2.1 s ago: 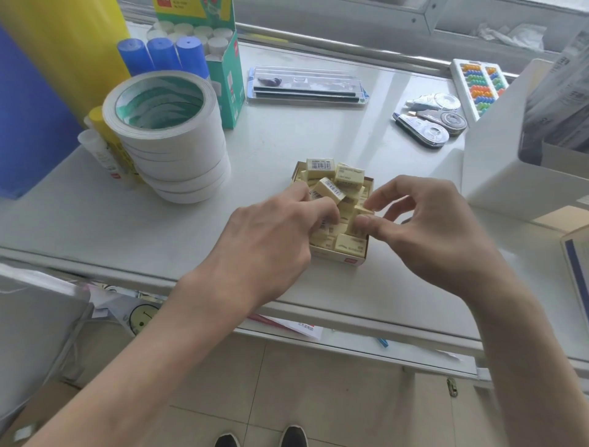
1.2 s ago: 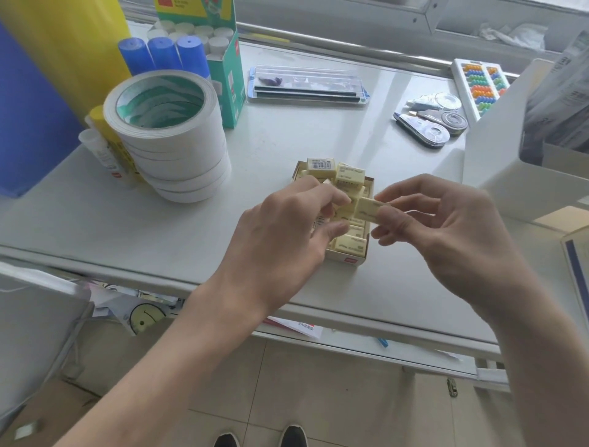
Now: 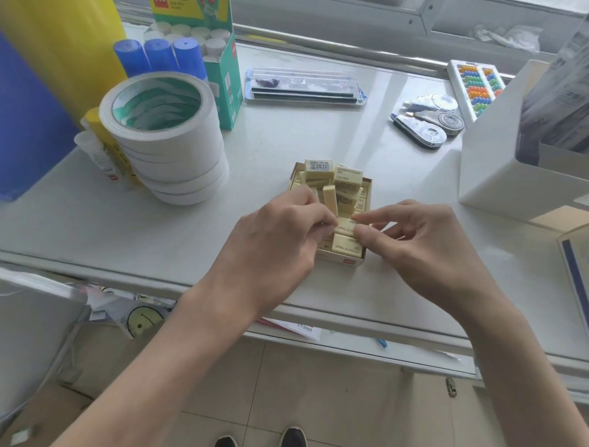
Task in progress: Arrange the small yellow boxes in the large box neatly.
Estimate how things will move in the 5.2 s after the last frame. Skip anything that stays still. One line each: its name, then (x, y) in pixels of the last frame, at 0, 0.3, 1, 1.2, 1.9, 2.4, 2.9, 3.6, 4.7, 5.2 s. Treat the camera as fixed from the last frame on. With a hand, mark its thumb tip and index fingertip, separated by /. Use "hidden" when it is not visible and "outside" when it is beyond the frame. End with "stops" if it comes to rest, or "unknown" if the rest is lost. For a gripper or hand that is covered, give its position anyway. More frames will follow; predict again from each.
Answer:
small yellow box: (319, 169) (319, 169) (319, 169) (320, 167) (305, 221) (353, 245) stops
small yellow box: (348, 176) (348, 176) (348, 176) (348, 176) (353, 173) (388, 185) (355, 221) stops
small yellow box: (347, 192) (347, 192) (347, 192) (347, 192) (347, 192) (347, 192) (347, 192) (347, 188) (376, 185) (354, 189)
left hand: (333, 223)/(340, 222) (300, 216)/(305, 205) (327, 202)/(315, 174) (324, 171)/(323, 140) (307, 227)/(312, 206) (358, 247)/(362, 203) (304, 217)/(320, 182) (360, 188)/(333, 189) (305, 177)/(294, 190) (301, 218)/(296, 227)
right hand: (353, 226)/(352, 221) (358, 220)/(353, 214) (337, 210)/(336, 189) (350, 201)/(349, 179) (358, 180)/(360, 165) (391, 191)/(397, 176) (362, 226)/(360, 215) (346, 193)/(356, 190) (387, 185)/(388, 179) (365, 189)/(363, 179)

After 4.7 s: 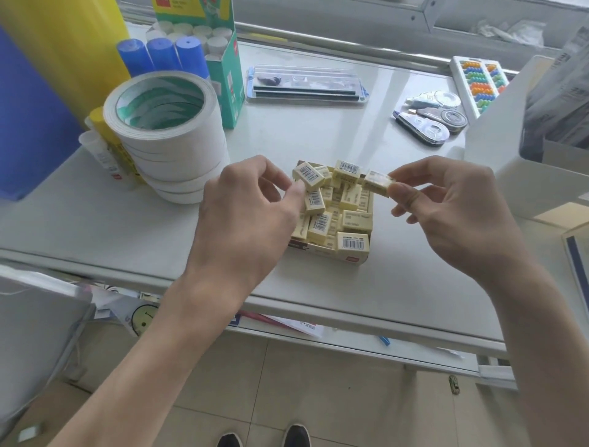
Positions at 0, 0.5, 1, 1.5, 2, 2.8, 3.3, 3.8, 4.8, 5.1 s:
small yellow box: (350, 194) (350, 194) (350, 194) (350, 194) (350, 194) (350, 194) (350, 194) (354, 194) (358, 197) (359, 204)
small yellow box: (377, 182) (355, 187) (353, 188) (354, 187) (370, 180) (389, 177) (382, 178) (397, 173) (393, 178) (390, 180)
small yellow box: (347, 170) (347, 170) (347, 170) (347, 170) (347, 170) (346, 164) (315, 221) stops
small yellow box: (314, 200) (314, 200) (314, 200) (300, 192) (298, 194) (296, 197) (296, 197) (296, 197) (296, 197) hidden
small yellow box: (308, 175) (307, 174) (307, 174) (307, 174) (307, 172) (315, 172) (319, 171) hidden hidden hidden
left hand: (306, 175)/(295, 188) (303, 215)/(298, 225) (333, 197)/(304, 200) (317, 187)/(294, 185) (329, 172)/(330, 154) (349, 167)/(346, 153) (323, 232)/(324, 207) (354, 195)/(358, 180) (361, 198)/(353, 188) (360, 198)/(359, 197)
right hand: (389, 182)/(390, 177) (367, 187)/(365, 177) (373, 182)/(367, 176) (366, 189)/(366, 180) (372, 186)/(381, 172) (391, 182)/(403, 168) (385, 183)/(398, 167) (399, 172)/(410, 158) (401, 171)/(402, 163) (396, 175)/(399, 165)

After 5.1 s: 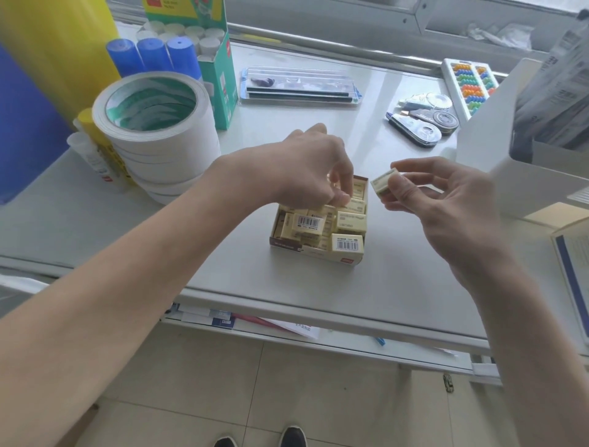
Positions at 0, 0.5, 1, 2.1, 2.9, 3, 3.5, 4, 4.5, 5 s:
small yellow box: (352, 222) (352, 222) (352, 222) (352, 222) (352, 222) (350, 224) (354, 204) (353, 192) (362, 185) (351, 175)
small yellow box: (385, 182) (381, 186) (375, 175) (354, 190) (349, 196) stops
small yellow box: hidden hidden hidden hidden (315, 173) hidden hidden hidden hidden (274, 184)
left hand: (355, 200)/(354, 199) (344, 186)/(354, 188) (355, 180)/(362, 173) (339, 182)/(346, 182) (331, 180)/(348, 185) (332, 200)/(344, 201) (346, 203)/(343, 200) (325, 190)/(351, 194) (313, 157)/(336, 157) (248, 180)/(261, 162)
right hand: (390, 177)/(393, 167) (388, 183)/(389, 171) (387, 169)/(384, 159) (360, 182)/(363, 184) (360, 205)/(357, 206) (358, 223)/(354, 217) (367, 202)/(372, 193) (371, 189)/(360, 184) (367, 188)/(359, 172) (362, 178)/(352, 162)

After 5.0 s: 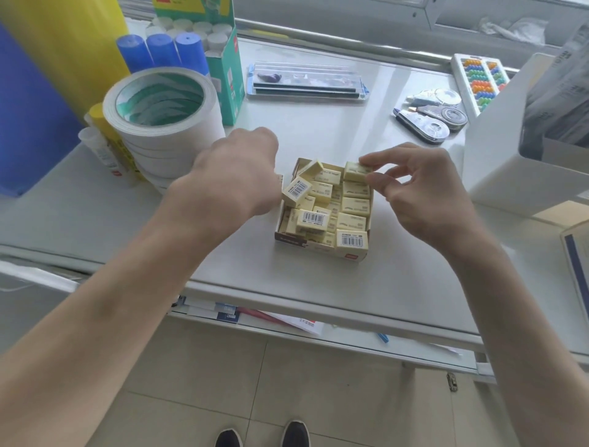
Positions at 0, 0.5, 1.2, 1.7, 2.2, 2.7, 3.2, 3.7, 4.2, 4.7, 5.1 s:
small yellow box: (352, 240) (352, 240) (352, 240) (352, 240) (356, 234) (360, 176) stops
small yellow box: (313, 219) (313, 219) (313, 219) (313, 219) (315, 220) (315, 219) (340, 222) (359, 224) stops
small yellow box: (280, 180) (280, 169) (295, 174) (307, 178) (304, 180) (304, 180) (304, 180) (304, 180) (348, 168) (360, 199) (361, 198)
small yellow box: (310, 170) (310, 170) (310, 170) (310, 170) (310, 170) (310, 170) (310, 170) (310, 170) (310, 170) (318, 164) (324, 161)
left hand: (254, 175)/(268, 158) (273, 176)/(275, 154) (305, 186)/(297, 167) (318, 176)/(297, 153) (316, 222)/(301, 213) (319, 225)/(307, 202) (342, 222)/(335, 204) (291, 187)/(284, 157) (300, 161)/(298, 151) (321, 166)/(323, 157) (336, 170)/(327, 150)
right hand: (368, 174)/(359, 158) (368, 174)/(361, 163) (366, 179)/(362, 167) (373, 171)/(368, 159) (353, 249)/(353, 226) (356, 180)/(362, 163) (377, 169)/(375, 152) (326, 177)/(330, 181) (348, 176)/(352, 164) (374, 209)/(367, 187) (385, 198)/(381, 184)

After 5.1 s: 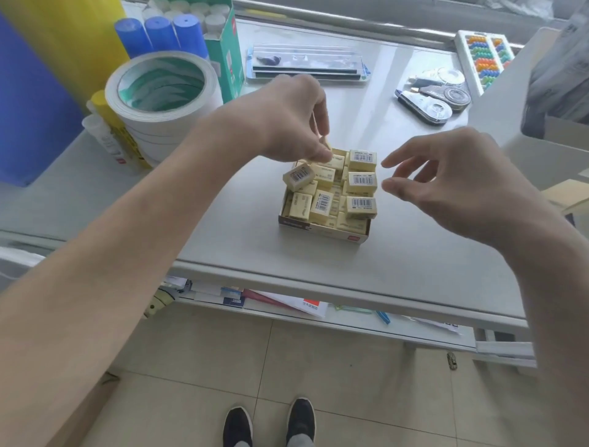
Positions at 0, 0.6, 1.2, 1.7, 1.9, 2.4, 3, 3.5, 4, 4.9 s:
small yellow box: (325, 144) (375, 150) hidden hidden hidden hidden (374, 149) stops
small yellow box: (333, 161) (333, 161) (333, 161) (327, 160) (327, 161) (326, 150) (341, 119) (341, 123) (334, 152) (335, 156)
left hand: (337, 153)/(328, 133) (394, 164)/(385, 137) (331, 154)/(326, 150) (313, 151)/(317, 150) (312, 148)/(316, 149) (304, 137)/(310, 140) (308, 132)/(312, 125) (317, 142)/(315, 130) (318, 143)/(317, 146) (318, 145)/(299, 157)
right hand: (386, 180)/(382, 166) (410, 155)/(405, 156) (344, 149)/(341, 142) (338, 166)/(336, 159) (338, 168)/(338, 157) (330, 159)/(335, 147) (349, 117)/(341, 100) (336, 112)/(321, 105) (331, 141)/(326, 135) (329, 146)/(329, 143)

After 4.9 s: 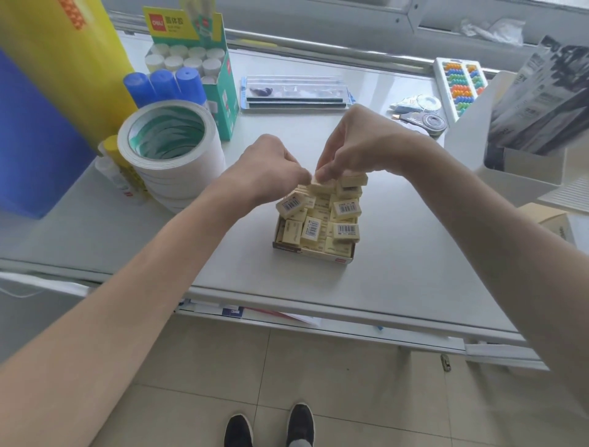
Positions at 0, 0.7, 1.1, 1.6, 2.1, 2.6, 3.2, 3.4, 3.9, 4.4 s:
small yellow box: (291, 204) (291, 204) (291, 204) (291, 204) (292, 203) (298, 199) (309, 203) (309, 205) (295, 193) (296, 192)
left hand: (307, 176)/(290, 185) (304, 179)/(299, 190) (301, 182)/(290, 191) (304, 178)/(291, 192) (299, 203)/(291, 195) (309, 200)/(297, 194) (327, 205)/(299, 198) (324, 211)/(303, 201) (293, 183)/(286, 195) (309, 186)/(286, 181)
right hand: (317, 177)/(316, 173) (348, 158)/(339, 162) (350, 187)/(347, 177) (320, 190)/(318, 177) (349, 179)/(342, 175) (348, 210)/(345, 194) (347, 217)/(346, 203) (350, 217)/(349, 204) (355, 218)/(350, 206) (360, 217)/(354, 199)

